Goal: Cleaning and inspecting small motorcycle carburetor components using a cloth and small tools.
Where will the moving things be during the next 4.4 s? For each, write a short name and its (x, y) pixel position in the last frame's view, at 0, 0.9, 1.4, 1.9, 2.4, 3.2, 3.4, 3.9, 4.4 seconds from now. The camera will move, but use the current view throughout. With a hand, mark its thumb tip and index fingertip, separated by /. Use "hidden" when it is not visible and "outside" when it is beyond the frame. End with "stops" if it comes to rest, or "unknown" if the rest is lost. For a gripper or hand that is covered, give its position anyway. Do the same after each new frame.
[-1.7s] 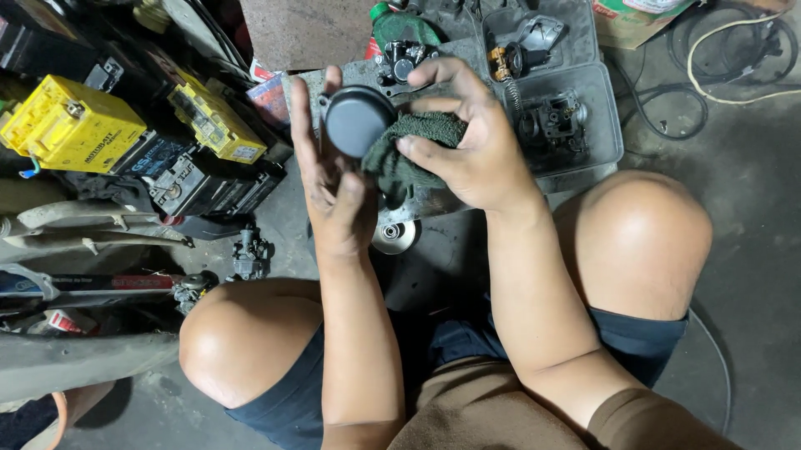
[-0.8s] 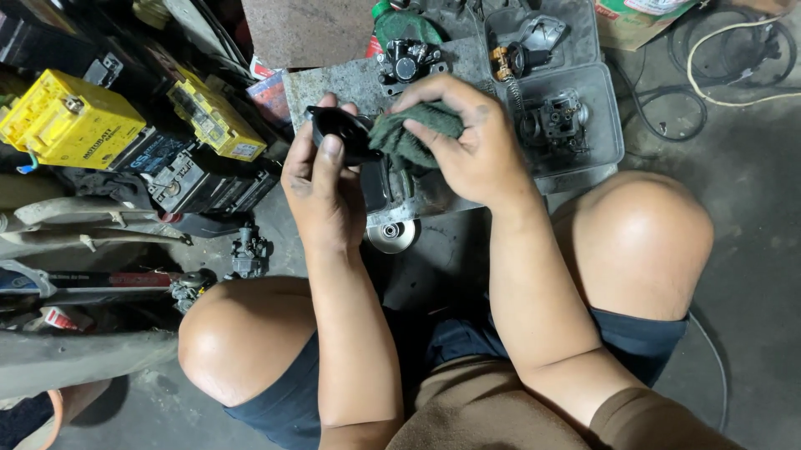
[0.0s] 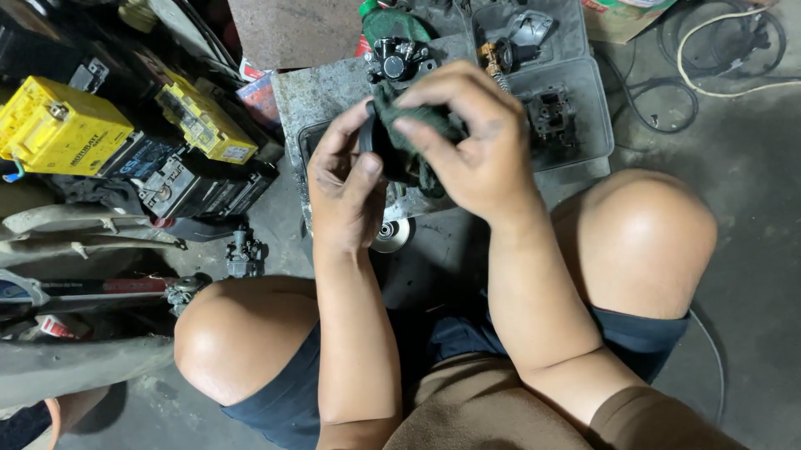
round black carburetor cap: (378, 140) (360, 131) (368, 132) (366, 131) (377, 137) (387, 146) (393, 147) (381, 138) (346, 126)
dark green cloth: (417, 140) (399, 150) (419, 180) (419, 169) (416, 149) (413, 129) (424, 125) (426, 120) (410, 146)
left hand: (374, 162)/(370, 108) (372, 156)/(338, 92) (393, 166)/(318, 118) (384, 165)/(323, 113) (405, 181)/(340, 102) (412, 179)/(345, 96) (424, 178)/(356, 92) (419, 172)/(339, 83) (355, 161)/(322, 100)
right hand: (395, 126)/(405, 105) (417, 158)/(374, 130) (418, 173)/(396, 126) (428, 172)/(398, 142) (410, 163)/(398, 116) (401, 155)/(399, 106) (418, 143)/(410, 109) (417, 122)/(417, 91) (391, 136)/(395, 110)

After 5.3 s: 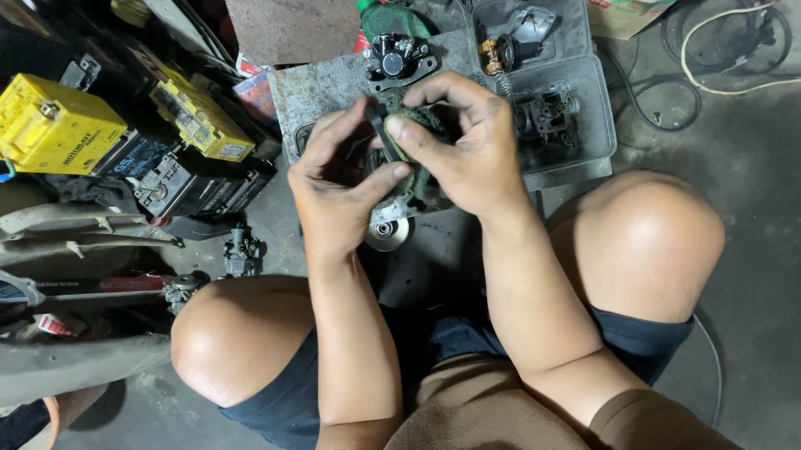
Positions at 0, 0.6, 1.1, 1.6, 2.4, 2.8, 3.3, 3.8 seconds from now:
round black carburetor cap: (384, 132) (416, 149) (424, 146) (442, 165) (376, 124) (369, 119) (353, 138) (342, 116)
dark green cloth: (413, 140) (433, 135) (439, 139) (450, 128) (428, 141) (426, 140) (416, 136) (438, 141)
left hand: (411, 173)/(367, 106) (439, 186)/(405, 116) (436, 182)/(377, 98) (440, 207)/(394, 106) (357, 154)/(350, 94) (359, 155)/(340, 89) (318, 158)/(349, 95) (317, 145)/(318, 83)
right hand: (393, 132)/(409, 109) (417, 112)/(426, 103) (422, 110)/(429, 98) (434, 118)/(439, 117) (413, 119)/(416, 95) (417, 124)/(415, 106) (400, 135)/(403, 103) (421, 116)/(425, 91)

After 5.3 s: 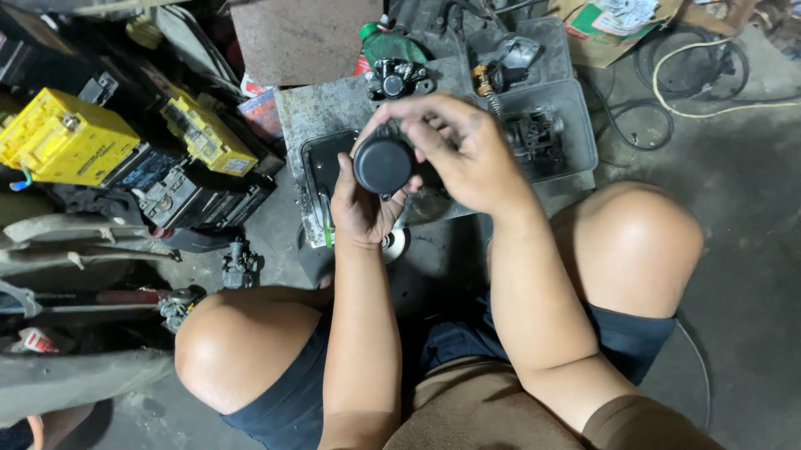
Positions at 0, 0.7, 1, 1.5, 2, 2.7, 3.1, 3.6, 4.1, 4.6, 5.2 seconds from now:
round black carburetor cap: (383, 165) (411, 163) (430, 149) (434, 115) (425, 121) (399, 127) (421, 99) (430, 88) (459, 82) (446, 99) (445, 108)
dark green cloth: (429, 194) (429, 194) (429, 194) (429, 194) (429, 194) (429, 194) (429, 194) (429, 194) (447, 156) (450, 145) (456, 157)
left hand: (334, 155)/(381, 109) (347, 133)/(414, 107) (389, 120)/(397, 119) (411, 139)/(412, 136) (408, 135)/(411, 133) (372, 131)/(380, 125) (423, 154)/(412, 146) (426, 158)/(417, 157) (405, 123)/(414, 128) (418, 128)/(409, 115) (420, 129)/(419, 112)
right hand: (410, 126)/(395, 108) (431, 117)/(424, 129) (452, 98)/(444, 114) (461, 82)/(451, 94) (445, 86)/(442, 99) (433, 114)/(426, 120) (455, 81)/(447, 87) (468, 74)/(457, 82) (495, 68)/(488, 70) (473, 80)/(468, 82) (470, 84)/(470, 83)

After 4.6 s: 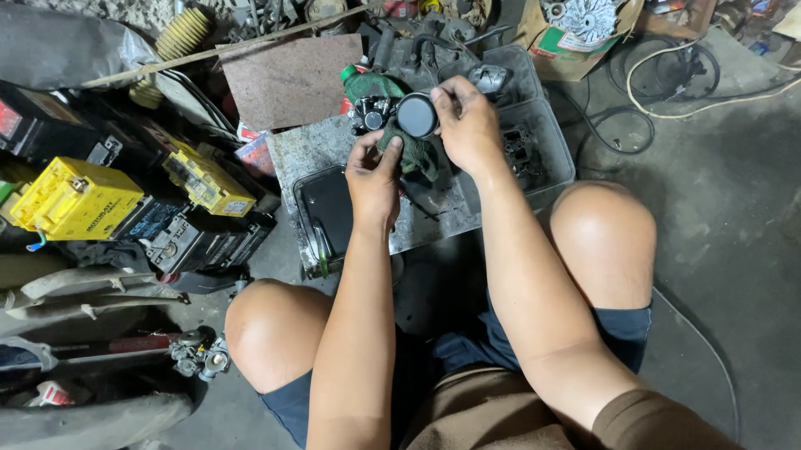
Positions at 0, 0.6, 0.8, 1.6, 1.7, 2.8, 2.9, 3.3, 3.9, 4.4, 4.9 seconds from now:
round black carburetor cap: (417, 116) (418, 125) (422, 123) (422, 113) (420, 117) (423, 123) (420, 126) (421, 129) (422, 150) (421, 168) (420, 126)
right hand: (438, 96)/(435, 99) (436, 100)/(438, 99) (440, 96)/(440, 106) (445, 90)/(439, 96) (443, 92)/(437, 96) (442, 97)/(437, 98) (441, 99)/(435, 100) (440, 100)/(437, 100) (427, 116)/(423, 119) (421, 135)/(419, 137) (442, 100)/(434, 108)

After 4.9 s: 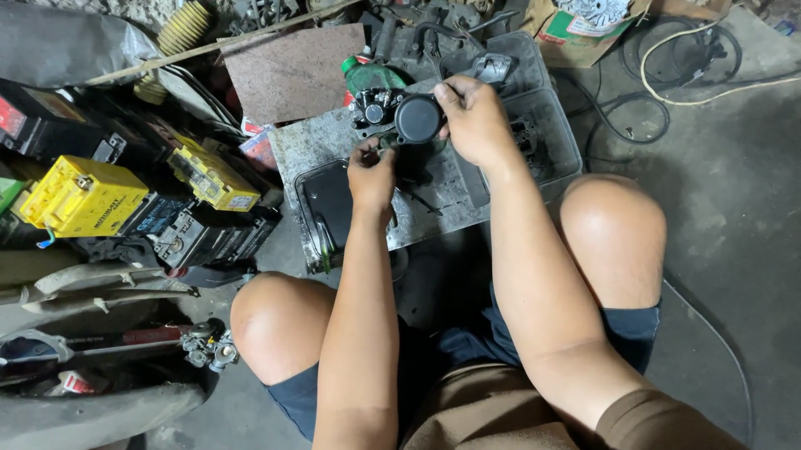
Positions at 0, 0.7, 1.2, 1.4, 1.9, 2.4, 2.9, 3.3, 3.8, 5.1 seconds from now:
round black carburetor cap: (418, 119) (403, 109) (385, 140) (375, 142) (388, 132) (449, 84) (490, 78) (490, 83) (481, 91) (481, 91)
dark green cloth: (411, 155) (406, 161) (406, 161) (406, 161) (406, 161) (406, 161) (406, 161) (406, 161) (406, 161) (360, 163)
left hand: (388, 151)/(378, 141) (365, 138)/(371, 128) (353, 141)/(359, 138) (349, 141)/(355, 138) (360, 137)/(363, 135) (374, 142)/(377, 136) (377, 139)/(380, 136) (376, 138)/(380, 136) (375, 142)/(380, 141) (347, 212)/(338, 187)
right hand: (440, 92)/(432, 100) (431, 104)/(427, 99) (408, 125)/(402, 122) (401, 134)/(397, 129) (413, 115)/(406, 112) (480, 82)/(474, 72) (517, 68)/(510, 61) (510, 81)/(503, 77) (502, 91)/(499, 83) (376, 184)/(385, 153)

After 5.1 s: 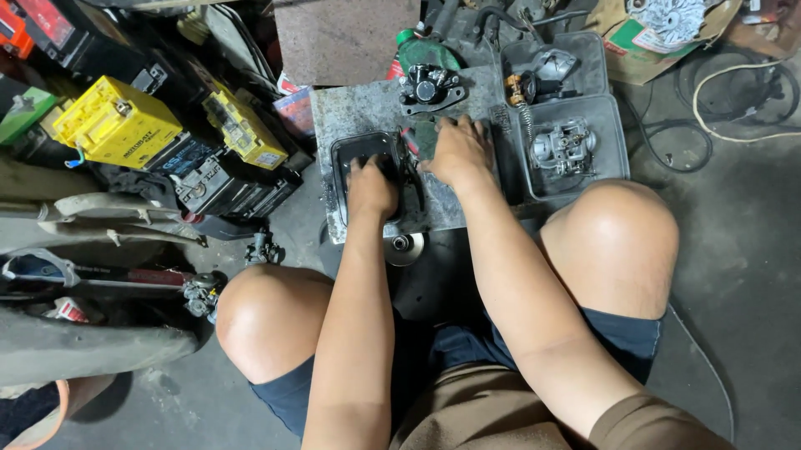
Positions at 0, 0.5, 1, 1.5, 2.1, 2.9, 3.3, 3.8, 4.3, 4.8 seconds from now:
dark green cloth: (425, 135) (430, 133) (432, 133) (432, 131) (431, 131) (433, 129) (433, 130) (449, 129) (452, 131) (447, 128)
left hand: (386, 184)/(379, 157) (385, 192)/(385, 175) (383, 200)/(385, 201) (382, 188)/(387, 168) (388, 190)/(386, 162) (379, 185)/(383, 182) (376, 179)/(380, 176) (375, 188)/(381, 179) (372, 195)/(375, 196) (372, 196)/(375, 196)
right hand: (424, 161)/(439, 131) (440, 140)/(446, 133) (445, 141)/(451, 132) (441, 146)/(451, 132) (438, 152)/(448, 134) (442, 148)/(446, 134) (441, 146)/(448, 138) (469, 113)/(475, 104) (476, 111)/(483, 102) (442, 132)/(447, 121)

